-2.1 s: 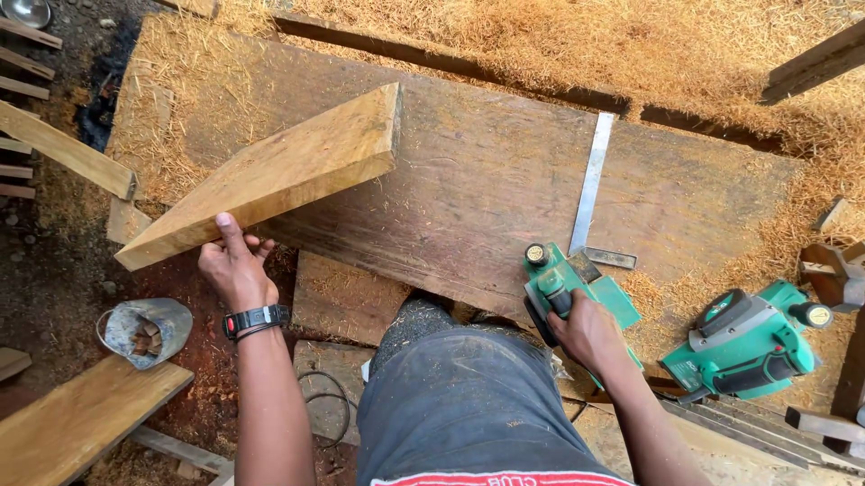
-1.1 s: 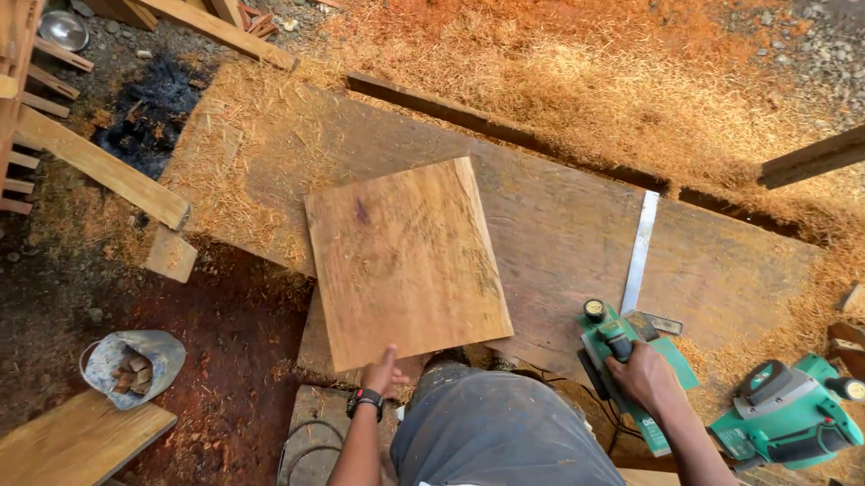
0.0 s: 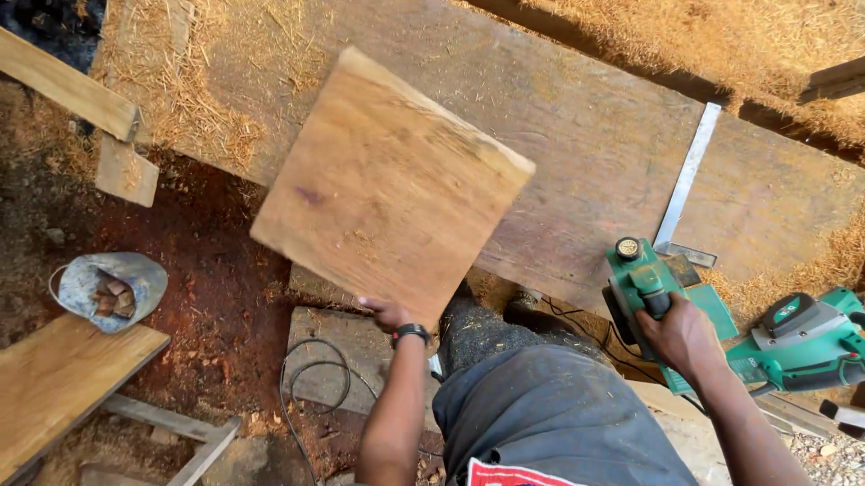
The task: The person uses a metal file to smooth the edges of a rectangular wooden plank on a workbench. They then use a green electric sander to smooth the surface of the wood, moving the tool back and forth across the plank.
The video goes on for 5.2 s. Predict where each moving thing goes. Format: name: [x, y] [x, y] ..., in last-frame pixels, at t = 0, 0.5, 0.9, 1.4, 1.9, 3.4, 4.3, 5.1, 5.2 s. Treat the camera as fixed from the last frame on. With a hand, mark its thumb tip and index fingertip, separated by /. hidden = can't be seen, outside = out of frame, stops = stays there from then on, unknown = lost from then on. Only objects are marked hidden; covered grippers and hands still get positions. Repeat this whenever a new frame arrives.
square wooden board: [392, 189] [381, 217] [390, 218] [419, 190] [475, 178] [408, 198] [431, 191] [438, 209] [437, 210]
green electric hand planer: [660, 302] [661, 301] [657, 306] [653, 296] [651, 295] [637, 306] [586, 277] [529, 86] [519, 63]
left hand: [358, 294]/[379, 300] [316, 281]/[298, 295] [340, 284]/[343, 318] [408, 269]/[414, 301] [466, 265]/[443, 263] [349, 287]/[360, 300] [424, 289]/[426, 299] [426, 289]/[432, 305] [428, 287]/[430, 309]
right hand: [643, 312]/[662, 319] [652, 309]/[669, 317] [646, 310]/[660, 322] [643, 306]/[653, 303] [637, 313]/[644, 306] [629, 315]/[636, 312] [581, 310]/[587, 307] [527, 105]/[529, 106] [517, 80]/[522, 82]

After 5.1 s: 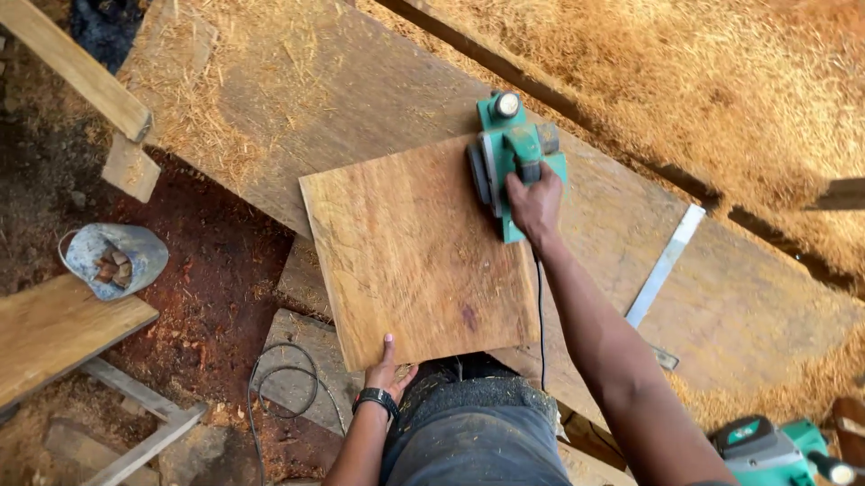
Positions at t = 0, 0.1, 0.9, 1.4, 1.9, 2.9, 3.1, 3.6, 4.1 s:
square wooden board: [419, 252] [418, 253] [414, 243] [412, 235] [407, 240] [420, 248] [416, 242] [408, 236] [410, 236]
green electric hand planer: [516, 159] [510, 136] [531, 259] [553, 361] [531, 282] [501, 134] [509, 175] [536, 291] [550, 346]
left hand: [387, 331]/[395, 345] [390, 329]/[392, 348] [383, 326]/[374, 336] [381, 328]/[374, 340] [382, 332]/[375, 348] stops
right hand: [512, 178]/[514, 178] [506, 152]/[511, 154] [523, 283]/[533, 285] [545, 401]/[556, 399] [524, 311]/[536, 311] [495, 149]/[506, 154] [504, 193]/[514, 195] [526, 316]/[537, 319] [546, 384]/[555, 387]

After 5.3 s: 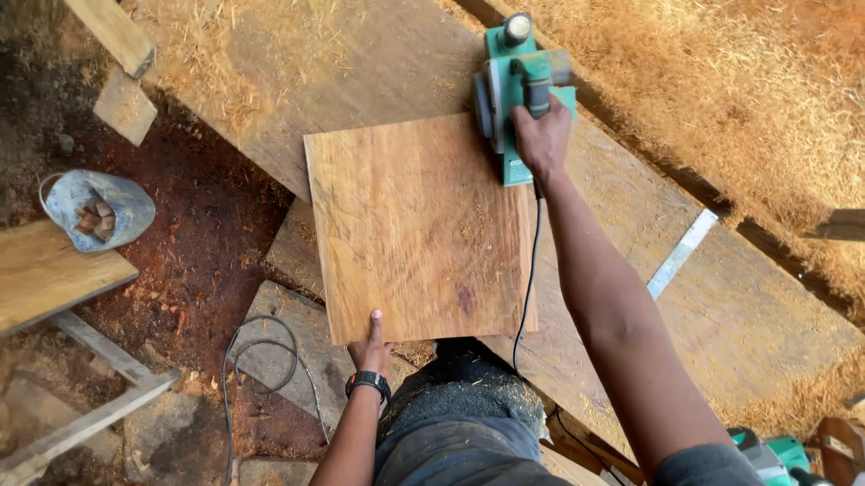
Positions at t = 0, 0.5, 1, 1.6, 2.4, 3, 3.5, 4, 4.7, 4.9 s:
square wooden board: [423, 229] [418, 235] [411, 230] [389, 208] [396, 212] [411, 215] [412, 218] stops
green electric hand planer: [523, 94] [534, 255] [600, 396] [576, 414] [578, 409] [538, 345] [538, 263] [537, 156] [539, 198] [540, 241]
left hand: [382, 315]/[370, 334] [399, 316]/[397, 309] [363, 321]/[367, 319] [286, 268]/[286, 278] [296, 290]/[293, 288] [391, 307]/[384, 309] [395, 312]/[390, 324] [392, 311]/[399, 332] [394, 310]/[392, 314] [395, 308]/[395, 325]
right hand: [518, 112]/[524, 119] [523, 279]/[528, 278] [586, 431]/[590, 428] [556, 441]/[565, 438] [559, 439]/[567, 439] [531, 380]/[538, 385] [532, 293]/[541, 302] [536, 170]/[542, 181] [535, 212]/[543, 222] [537, 260]/[541, 266]

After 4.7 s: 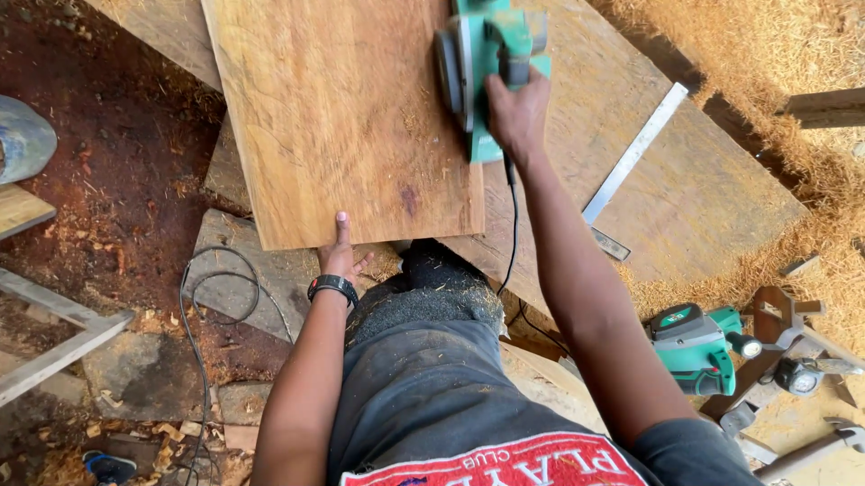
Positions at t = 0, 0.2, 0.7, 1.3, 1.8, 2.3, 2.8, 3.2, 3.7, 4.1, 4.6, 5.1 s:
square wooden board: [351, 108] [352, 110] [352, 111] [361, 118] [360, 124] [361, 119] [350, 113] [352, 116] [319, 73] [312, 66] [354, 112] [347, 104]
green electric hand planer: [493, 61] [496, 115] [501, 219] [490, 67] outside [487, 65] [497, 201] [552, 309] [567, 342] [570, 343] [562, 328] [500, 228]
left hand: [343, 209]/[343, 217] [344, 208]/[348, 230] [344, 214]/[346, 236] [350, 219]/[354, 243] [343, 215]/[350, 244] [347, 211]/[349, 228] [349, 213]/[355, 225] [342, 236]/[343, 244] [253, 164]/[224, 161] [242, 151]/[223, 142] [303, 226]/[304, 227] [342, 208]/[342, 227]
right hand: [490, 80]/[499, 90] [494, 139]/[498, 145] [499, 253]/[505, 257] [486, 89]/[493, 97] outside [484, 85]/[489, 92] [488, 229]/[495, 232] [545, 335]/[545, 336] [548, 355]/[554, 366] [554, 356]/[558, 370] [551, 350]/[555, 355] [490, 261]/[498, 264]

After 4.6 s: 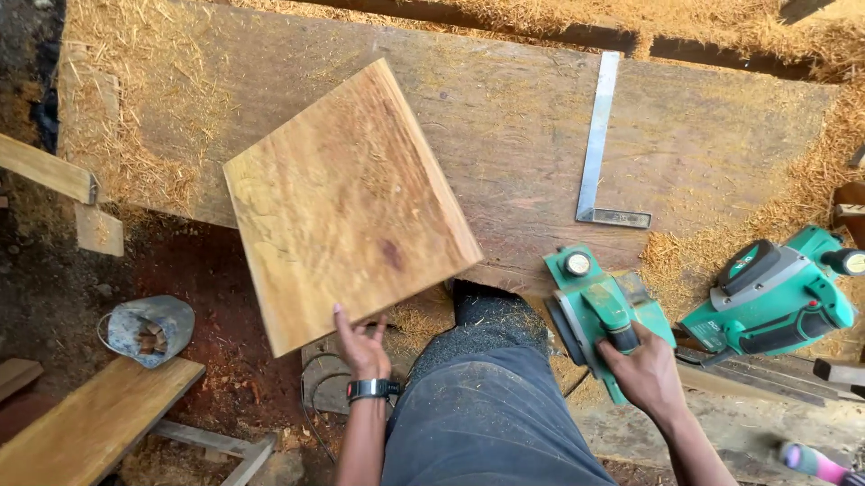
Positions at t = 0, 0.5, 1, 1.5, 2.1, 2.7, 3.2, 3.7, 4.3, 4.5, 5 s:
square wooden board: [343, 207] [346, 202] [358, 208] [363, 210] [355, 206] [352, 204] [362, 210] [367, 213] [358, 208] [346, 209] [263, 197]
green electric hand planer: [604, 315] [503, 245] [461, 182] [414, 104] [407, 95] [507, 252] [457, 170] [411, 98] [457, 132] [570, 243] [629, 334]
left hand: [334, 308]/[343, 309] [369, 282]/[382, 298] [379, 290]/[392, 301] [376, 288]/[388, 300] [372, 287]/[384, 291] [378, 288]/[387, 299] [380, 288]/[389, 300] [378, 289]/[389, 303] [370, 287]/[390, 292] [368, 299]/[384, 313] [234, 260]/[250, 257]
right hand: [600, 340]/[611, 344] [506, 277]/[517, 277] [466, 209]/[476, 211] [419, 119]/[425, 120] [408, 104]/[407, 103] [514, 285]/[524, 287] [465, 195]/[476, 199] [416, 110]/[423, 112] [464, 123]/[485, 156] [579, 239]/[593, 278] [603, 326]/[632, 352]

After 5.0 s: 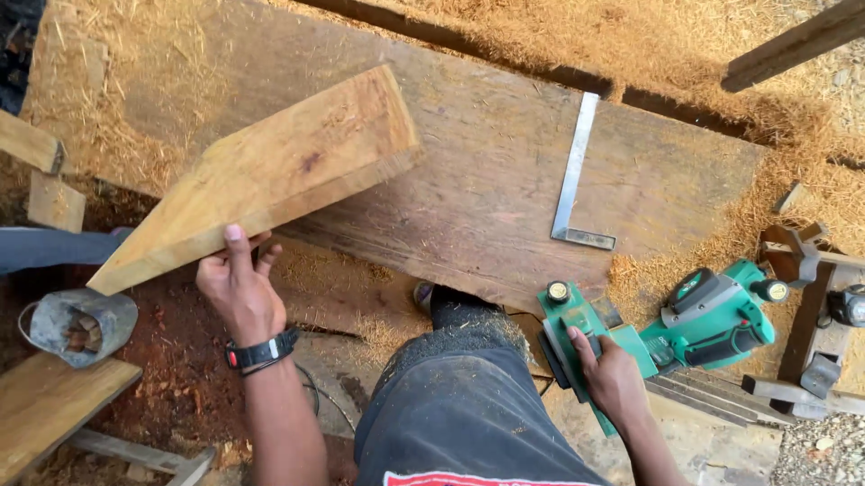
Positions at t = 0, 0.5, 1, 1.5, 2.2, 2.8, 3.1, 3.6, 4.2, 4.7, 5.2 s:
square wooden board: [270, 175] [272, 180] [277, 180] [338, 201] [336, 205] [343, 209] [348, 211] [348, 213] [324, 208] [270, 183] [260, 179]
green electric hand planer: [593, 344] [591, 344] [591, 343] [565, 324] [483, 260] [444, 181] [431, 147] [399, 71] [549, 274] [556, 313] [557, 312]
left hand: [235, 233]/[247, 234] [232, 239]/[244, 254] [228, 243]/[242, 261] [348, 292]/[350, 292] [359, 286]/[371, 305] [362, 290]/[372, 308] [362, 287]/[374, 307] [358, 290]/[377, 302] [321, 307]/[335, 309] [239, 241]/[242, 246] [217, 224]/[230, 235]
right hand: [572, 335]/[594, 362] [561, 333]/[583, 367] [564, 334]/[583, 367] [559, 350]/[572, 352] [486, 289]/[495, 291] [447, 201]/[458, 207] [434, 159]/[444, 165] [401, 75]/[409, 84] [538, 293]/[555, 292] [521, 344]/[540, 337] [518, 343]/[538, 339]

